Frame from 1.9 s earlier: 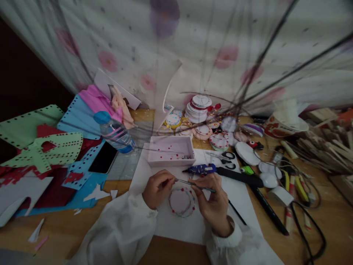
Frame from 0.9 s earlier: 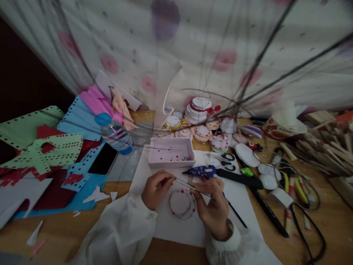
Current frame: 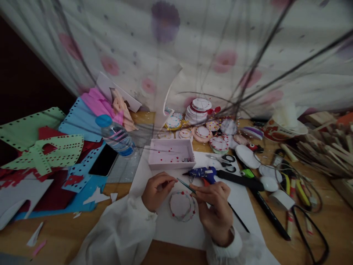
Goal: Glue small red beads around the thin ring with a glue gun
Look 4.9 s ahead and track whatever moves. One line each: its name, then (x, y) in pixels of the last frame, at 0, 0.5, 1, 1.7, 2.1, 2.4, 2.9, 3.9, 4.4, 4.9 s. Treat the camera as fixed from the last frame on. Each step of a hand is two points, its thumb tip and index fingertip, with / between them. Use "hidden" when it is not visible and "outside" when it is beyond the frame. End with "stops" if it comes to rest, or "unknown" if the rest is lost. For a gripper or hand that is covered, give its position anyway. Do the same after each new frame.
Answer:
teal tweezers: (191, 188) (192, 190) (193, 189) (175, 201) (160, 204) (152, 210) (152, 211) (157, 210) (158, 211) (156, 202)
left hand: (175, 182)/(178, 182) (173, 181)/(178, 182) (174, 182)/(178, 182) (172, 183)/(170, 191) (167, 187)/(163, 196) (166, 196)/(159, 206) (167, 197)/(160, 207) (170, 197)/(166, 203) (171, 198)/(165, 204) (167, 186)/(161, 193)
right hand: (197, 191)/(197, 198) (194, 190)/(196, 195) (198, 190)/(199, 196) (184, 203)/(175, 203) (197, 195)/(190, 193) (184, 192)/(177, 189) (174, 189)/(170, 191) (174, 189)/(176, 195) (180, 180)/(182, 185) (203, 182)/(214, 178)

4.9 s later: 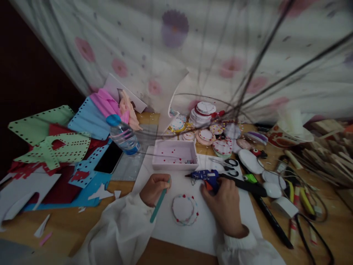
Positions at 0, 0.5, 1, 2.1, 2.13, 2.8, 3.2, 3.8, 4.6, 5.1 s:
teal tweezers: (160, 201) (164, 204) (164, 206) stops
blue glue gun: (208, 177) (216, 173) (208, 179) stops
left hand: (171, 186)/(165, 192) (173, 190)/(165, 194) (174, 191)/(166, 195) stops
right hand: (206, 184)/(217, 181) (212, 181)/(222, 179) (203, 187)/(210, 180) stops

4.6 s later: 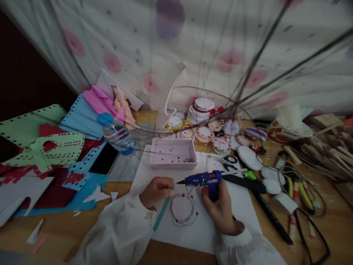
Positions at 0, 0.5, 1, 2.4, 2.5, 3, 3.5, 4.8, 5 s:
teal tweezers: (163, 208) (163, 208) (164, 208) (164, 200) (165, 200) (215, 185) (194, 180) (213, 191) (212, 191)
blue glue gun: (205, 179) (205, 179) (205, 179) (205, 171) stops
left hand: (174, 192)/(166, 197) (174, 192)/(166, 197) (174, 192)/(166, 196) (169, 180)/(166, 187) (170, 180)/(165, 187) (166, 178)/(163, 193) (158, 170)/(156, 184) (170, 199)/(166, 207) (173, 203)/(170, 204)
right hand: (204, 188)/(208, 179) (204, 187)/(208, 180) (205, 188)/(209, 180) (171, 197)/(164, 195) (169, 196)/(164, 196) (203, 182)/(204, 179) (188, 180)/(189, 179) (204, 189)/(208, 189) (204, 190)/(208, 191)

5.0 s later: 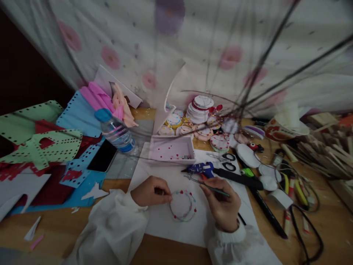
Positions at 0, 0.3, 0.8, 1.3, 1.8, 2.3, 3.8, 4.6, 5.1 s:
teal tweezers: (211, 188) (204, 191) (200, 191) (201, 192) (200, 193) (200, 194) (185, 192) (205, 195) (202, 195)
thin beaded ring: (183, 205) (178, 198) stops
left hand: (172, 199)/(169, 201) (171, 188)/(166, 192) (173, 185)/(169, 193) (173, 186)/(168, 193) (173, 185)/(169, 192) (173, 185)/(169, 192) (174, 183)/(167, 192) (171, 178)/(169, 187) (153, 156)/(162, 169)
right hand: (202, 187)/(206, 188) (197, 191)/(199, 191) (193, 192)/(195, 192) (193, 192)/(194, 191) (193, 193)/(194, 194) (193, 193)/(194, 193) (191, 200)/(185, 200) (198, 194)/(201, 193) (197, 192)/(198, 193)

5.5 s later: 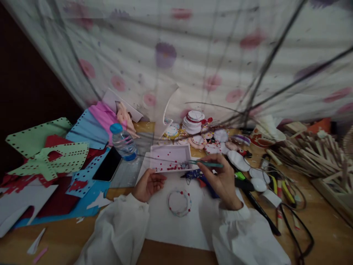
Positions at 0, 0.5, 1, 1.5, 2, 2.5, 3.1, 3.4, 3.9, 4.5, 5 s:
teal tweezers: (207, 164) (193, 163) (194, 163) (193, 161) (190, 162) (189, 160) (188, 162) (190, 159) (205, 170) (191, 188) (193, 187)
left hand: (156, 171)/(165, 177) (157, 174)/(166, 183) (159, 174)/(166, 183) (159, 174)/(167, 184) (159, 174)/(167, 184) (160, 174)/(167, 185) (160, 174)/(168, 185) (160, 172)/(167, 185) (165, 175)/(168, 174) (176, 185)/(174, 187) (175, 182)/(176, 188)
right hand: (199, 164)/(203, 162) (190, 164)/(189, 163) (192, 164)/(188, 164) (190, 163)/(187, 161) (188, 161)/(186, 161) (188, 159)/(186, 160) (188, 162)/(185, 162) (190, 159)/(188, 159) (200, 168)/(197, 167) (190, 188)/(189, 186) (192, 187)/(191, 186)

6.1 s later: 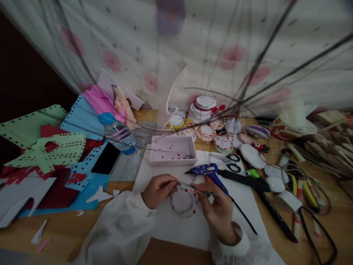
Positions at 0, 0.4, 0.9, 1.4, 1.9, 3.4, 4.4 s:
teal tweezers: (199, 190) (198, 190) (199, 189) (199, 190) (199, 190) (180, 188) (163, 194)
left hand: (178, 181)/(180, 186) (177, 182)/(180, 186) (178, 182)/(181, 187) (177, 182)/(181, 186) (177, 182)/(181, 187) (177, 181)/(184, 185) (170, 175)/(168, 186)
right hand: (197, 189)/(196, 189) (198, 189)/(196, 190) (198, 189)/(197, 188) (198, 189)/(197, 189) (198, 189)/(197, 188) (190, 199)/(181, 198) (205, 178)/(214, 174)

